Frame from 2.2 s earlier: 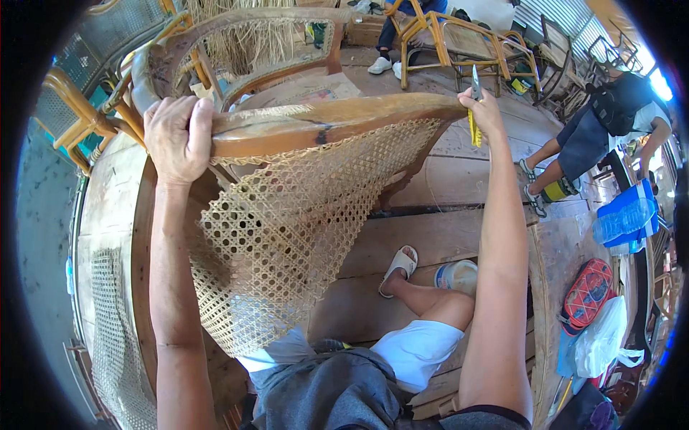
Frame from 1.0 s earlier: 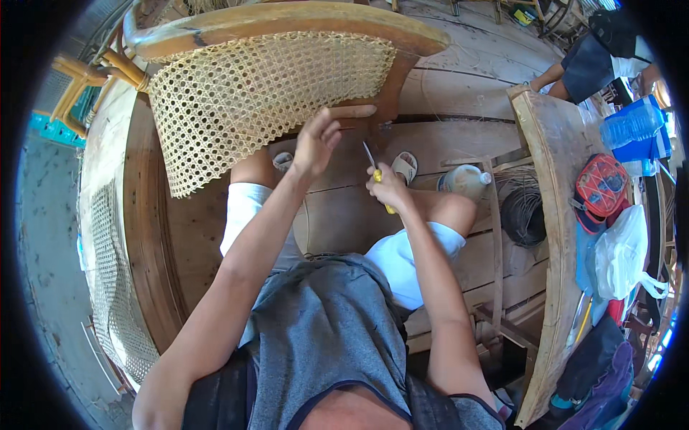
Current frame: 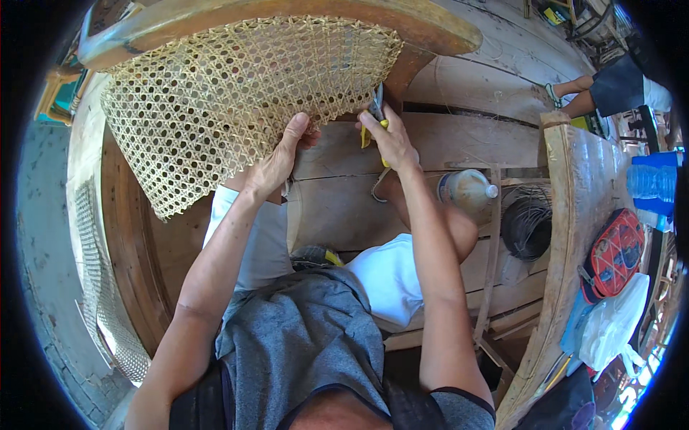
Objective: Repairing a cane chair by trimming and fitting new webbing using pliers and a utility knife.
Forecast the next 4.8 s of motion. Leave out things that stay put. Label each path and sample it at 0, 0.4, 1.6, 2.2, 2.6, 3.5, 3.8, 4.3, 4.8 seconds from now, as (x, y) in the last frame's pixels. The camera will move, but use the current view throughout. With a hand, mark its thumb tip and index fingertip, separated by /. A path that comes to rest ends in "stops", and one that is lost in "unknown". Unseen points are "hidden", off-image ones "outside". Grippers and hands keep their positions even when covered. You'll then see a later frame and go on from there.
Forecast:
tan cane webbing sheet: (237, 97) (228, 103) (238, 106) (236, 106) (228, 113) (226, 126) (214, 129) (192, 128) (210, 124)
yellow-handled cutting pliers: (378, 124) (381, 127) (392, 120) (394, 109) (387, 108) (409, 115) (437, 98) (460, 87) (448, 83)
left hand: (301, 113)/(314, 130) (310, 117)/(321, 134) (303, 127)/(317, 147) (298, 133)/(324, 157) (300, 137)/(320, 161) (285, 157)/(309, 177) (286, 157)/(314, 176) (297, 157)/(327, 173) (290, 161)/(320, 165)
right hand: (362, 117)/(362, 111) (368, 121)/(369, 111) (373, 118)/(370, 110) (373, 105)/(368, 92) (369, 104)/(363, 95) (378, 118)/(376, 100) (419, 96)/(420, 87) (443, 92)/(443, 86) (429, 89)/(437, 87)

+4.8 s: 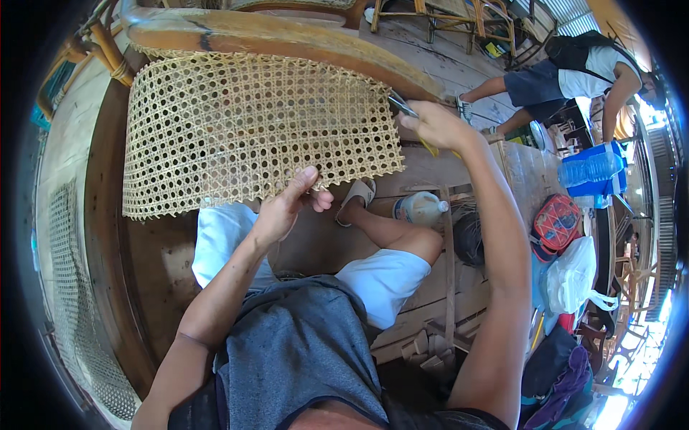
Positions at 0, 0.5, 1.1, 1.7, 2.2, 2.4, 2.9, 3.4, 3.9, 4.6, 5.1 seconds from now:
tan cane webbing sheet: (258, 129) (260, 131) (254, 124) (253, 120) (251, 120) (249, 119) (252, 120) (242, 115) (233, 108) stops
yellow-handled cutting pliers: (417, 118) (410, 119) (416, 106) (409, 101) (426, 116) (403, 99) (399, 101) (384, 116) (397, 97) (404, 174) (386, 92)
left hand: (305, 172)/(324, 178) (298, 171)/(315, 181) (292, 166)/(300, 182) (284, 165)/(288, 185) (282, 164)/(284, 187) (282, 165)/(285, 187) (279, 167)/(292, 178) (317, 171)/(333, 178) (294, 172)/(305, 180) (276, 175)/(283, 187) (287, 180)/(299, 191)
right hand: (404, 122)/(407, 121) (403, 131)/(408, 130) (406, 117)/(410, 113) (401, 114)/(411, 113) (405, 121)/(413, 124) (396, 111)/(397, 111) (390, 108)/(390, 106) (395, 130)/(392, 119) (390, 116)/(395, 112) (407, 180)/(399, 167) (368, 105)/(383, 105)

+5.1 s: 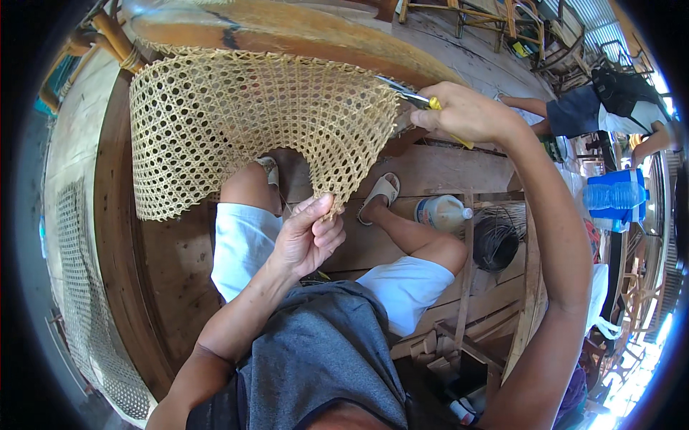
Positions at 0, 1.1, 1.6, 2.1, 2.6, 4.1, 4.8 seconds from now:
tan cane webbing sheet: (256, 113) (255, 120) (257, 127) (255, 130) (255, 135) (251, 151) (240, 166)
yellow-handled cutting pliers: (433, 103) (413, 132) (405, 93) (391, 88) (402, 96) (369, 96) (332, 63)
left hand: (322, 195)/(336, 208) (308, 230)/(314, 245) (319, 243)/(320, 264) (314, 248)/(315, 271) (315, 267)/(319, 292) (326, 299)/(342, 314) (318, 321)/(336, 335)
right hand: (414, 117)/(427, 116) (398, 139)/(406, 137) (386, 105)/(394, 110) (375, 97)/(395, 104) (382, 103)/(397, 107) (357, 112)/(358, 100) (311, 81)/(324, 80)

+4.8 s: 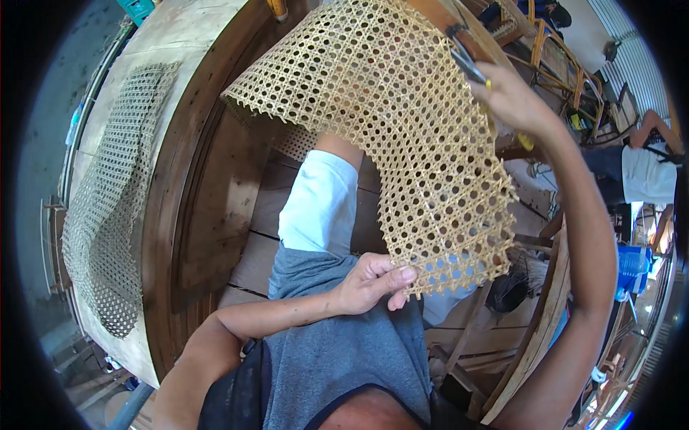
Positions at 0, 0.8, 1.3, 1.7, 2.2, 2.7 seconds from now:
tan cane webbing sheet: (393, 118) (387, 123) (389, 134) (381, 142) (386, 164) (415, 178)
yellow-handled cutting pliers: (484, 82) (462, 57) (455, 50) (443, 46) (474, 196) (531, 159)
left hand: (409, 271)/(413, 292) (403, 288)/(411, 299) (410, 294)/(398, 317) (412, 295)/(399, 316) (434, 343)/(417, 334) (290, 226)/(277, 181)
right hand: (468, 87)/(472, 90) (444, 56)/(445, 64) (437, 50)/(446, 56) (423, 41)/(427, 49) (455, 164)/(461, 182) (511, 170)/(522, 158)

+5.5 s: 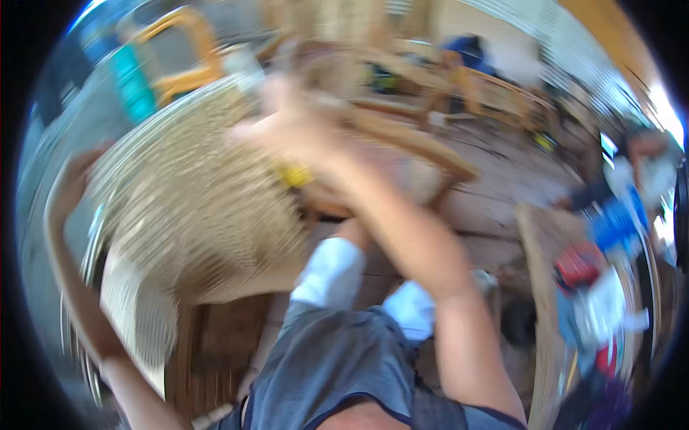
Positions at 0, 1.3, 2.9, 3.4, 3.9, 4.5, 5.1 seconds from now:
wooden armchair frame: (377, 145) (377, 145) (377, 145) (377, 145) (377, 145) (365, 168) (378, 165)
tan cane webbing sheet: (199, 188) (147, 278) (168, 205) stops
yellow-handled cutting pliers: hidden (329, 190) (355, 261) (457, 302) (577, 369) stops
left hand: (79, 239)/(78, 214) (113, 338)/(113, 334) (106, 264)/(106, 256) unknown
right hand: (239, 135)/(254, 101) (307, 185)/(306, 183) (350, 245)/(348, 247) (453, 287)/(457, 269) (573, 365)/(582, 360) (549, 335)/(555, 324) (420, 290)/(423, 282)

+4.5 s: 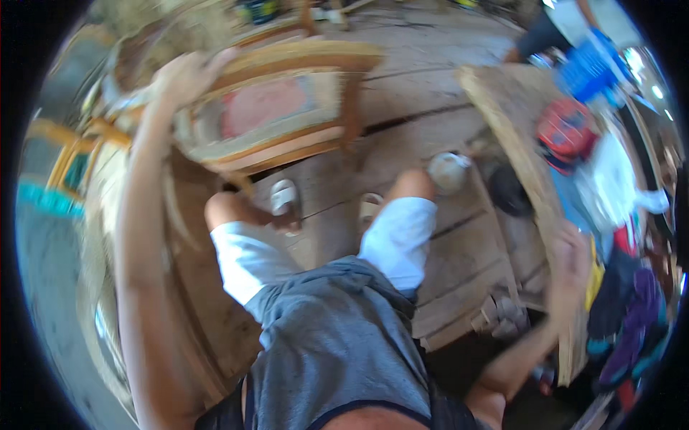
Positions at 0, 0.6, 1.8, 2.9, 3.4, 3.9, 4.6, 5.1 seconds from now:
wooden armchair frame: (258, 107) (269, 97) (256, 97) (304, 83) hidden hidden (285, 78) (278, 85)
silver utility knife: (584, 266) (584, 266) (584, 266) (584, 266) (584, 266) (542, 164) outside outside
left hand: (229, 55)/(207, 69) (219, 60)/(210, 56) (173, 70)/(164, 83) outside unknown
right hand: (561, 243)/(565, 225) (381, 214)/(381, 202) (331, 151)/(319, 145) (365, 139)/(352, 134) (487, 251)/(485, 237) (578, 276)/(583, 265) outside outside

